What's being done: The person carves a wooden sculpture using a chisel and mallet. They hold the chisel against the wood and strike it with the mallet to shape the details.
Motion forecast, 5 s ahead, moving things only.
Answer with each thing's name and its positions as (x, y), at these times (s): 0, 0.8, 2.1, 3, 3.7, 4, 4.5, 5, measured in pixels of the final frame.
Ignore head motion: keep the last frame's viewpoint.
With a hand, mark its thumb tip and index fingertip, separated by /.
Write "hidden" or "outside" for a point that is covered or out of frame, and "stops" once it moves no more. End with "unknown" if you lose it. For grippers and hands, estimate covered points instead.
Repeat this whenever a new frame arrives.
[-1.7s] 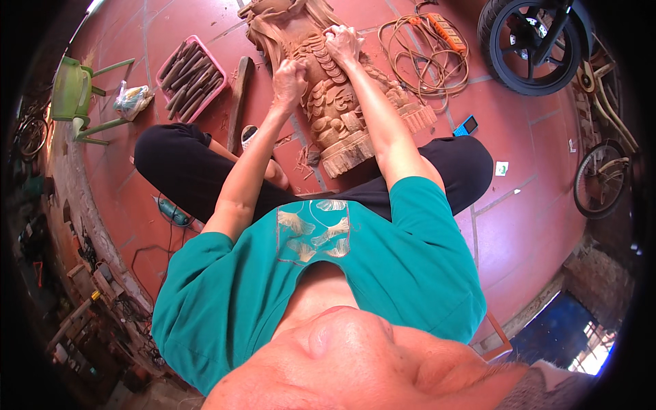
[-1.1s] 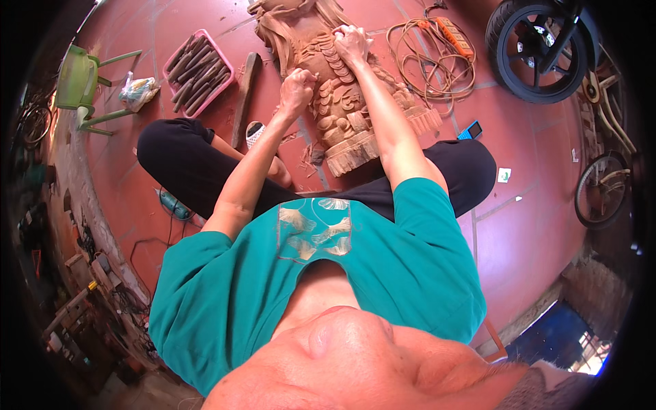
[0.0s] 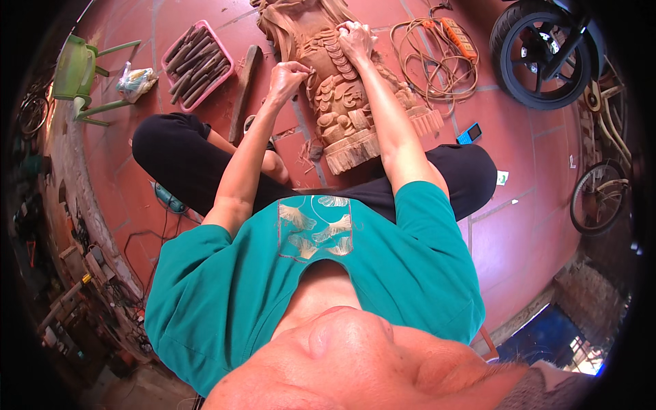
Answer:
small thin dark carving tool: (311, 72) (306, 73) (308, 76) (304, 89) (307, 85) (313, 75) (305, 86) (309, 82)
left hand: (305, 75)/(307, 73) (303, 76)/(305, 76) (306, 79)/(306, 79) (303, 91)/(304, 89) (303, 85)/(306, 83) (311, 79)/(310, 76) (298, 84)/(301, 82) (303, 87)/(306, 86)

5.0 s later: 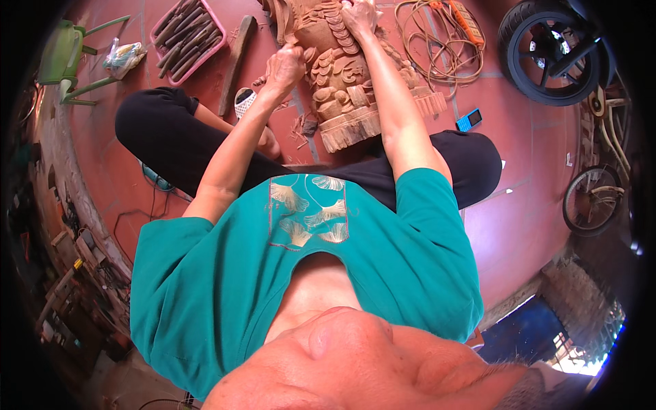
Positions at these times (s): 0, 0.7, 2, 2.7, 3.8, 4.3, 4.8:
carved wooden statue: (333, 56) (332, 52) (346, 56) stops
small thin dark carving tool: (304, 55) hidden (315, 102) (319, 87) (325, 88) (315, 83) (321, 75)
left hand: (299, 60)/(302, 59) (296, 62)/(297, 63) (308, 105)/(311, 103) (316, 91)/(314, 89) (317, 87)/(317, 84) (313, 91)/(314, 90) (322, 85)/(323, 80)
right hand: outside/(340, 0) (344, 1)/outside (360, 10)/(362, 4) stops

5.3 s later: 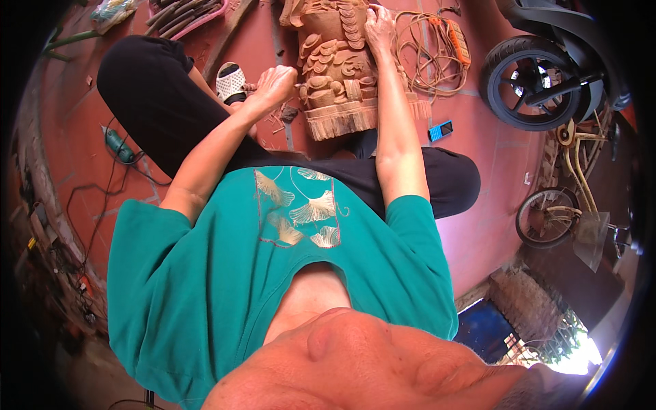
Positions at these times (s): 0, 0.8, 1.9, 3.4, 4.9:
small thin dark carving tool: (297, 83) (307, 74) (305, 70) (321, 71) (306, 73)
left hand: (291, 78)/(290, 78) (306, 74)/(306, 72) (303, 78)/(303, 78) (316, 82)/(317, 79) (299, 78)/(302, 76)

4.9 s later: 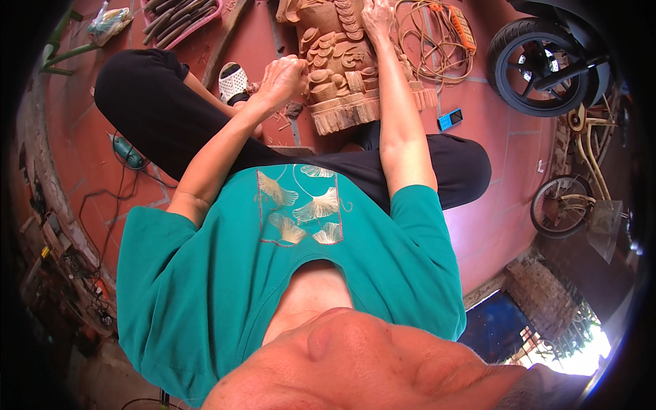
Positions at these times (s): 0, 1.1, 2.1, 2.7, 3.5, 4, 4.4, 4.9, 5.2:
carved wooden statue: (339, 41) (336, 40) (326, 35) (326, 31) stops
small thin dark carving tool: (306, 68) (301, 67) (330, 61) (337, 58) (330, 46) (342, 59) (326, 39) (317, 39) (334, 54)
left hand: (300, 73)/(303, 71) (300, 68)/(301, 68) (324, 69)/(323, 66) (323, 65)/(322, 59) (317, 56)/(318, 51) (327, 74)/(335, 64) (313, 53)/(317, 46) (305, 51)/(307, 47) (319, 63)/(323, 57)

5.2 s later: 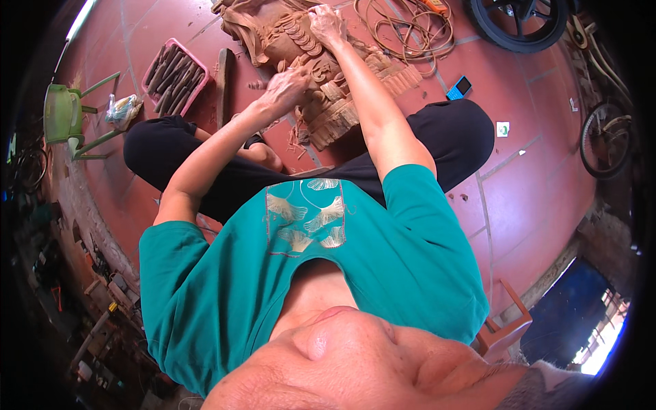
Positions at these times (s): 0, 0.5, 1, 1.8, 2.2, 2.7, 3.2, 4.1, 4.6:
carved wooden statue: (303, 53) (301, 53) (300, 45) (299, 49) (303, 48) (303, 49) (304, 46) (291, 47) (303, 48)
small thin dark carving tool: (311, 76) (300, 67) (325, 53) (284, 30) (264, 21) hidden hidden (292, 4) (272, 2)
left hand: (301, 88)/(303, 82) (295, 79)/(297, 75) (319, 70)/(323, 63) (283, 77)/(283, 75) (254, 20)/(260, 18) (295, 19)/(305, 22) (328, 19)/(332, 19) (282, 4)/(290, 5) (262, 5)/outside
right hand: (306, 15)/(308, 10) (306, 14)/(308, 9) (348, 24)/(343, 21) (342, 27)/(340, 26) (341, 29)/(340, 29) (342, 30)/(348, 34) (347, 31)/(352, 32) (337, 29)/(347, 32) (372, 59)/(374, 47)

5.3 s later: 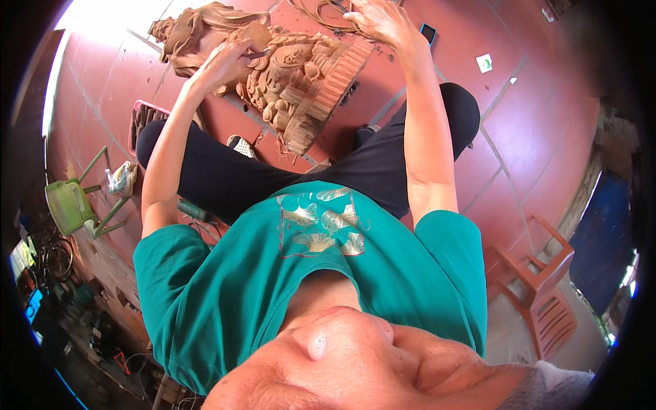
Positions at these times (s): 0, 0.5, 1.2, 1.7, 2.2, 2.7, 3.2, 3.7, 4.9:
small thin dark carving tool: (254, 54) (287, 74) (313, 70) (328, 66) (339, 50) (320, 60) (129, 77) (223, 160) hidden
left hand: (249, 59)/(254, 48) (281, 81)/(289, 68) (303, 71)/(310, 63) (310, 73)/(329, 59) (327, 55)/(334, 47) (306, 57)/(312, 57) (132, 89)/(129, 79) (227, 165)/(225, 162) (234, 148)/(229, 141)
right hand: (350, 14)/outside (349, 17)/outside (349, 17)/outside (348, 19)/outside (348, 17)/(351, 7) (345, 18)/outside (335, 19)/(332, 3) (350, 35)/(344, 23) (349, 33)/(346, 28)

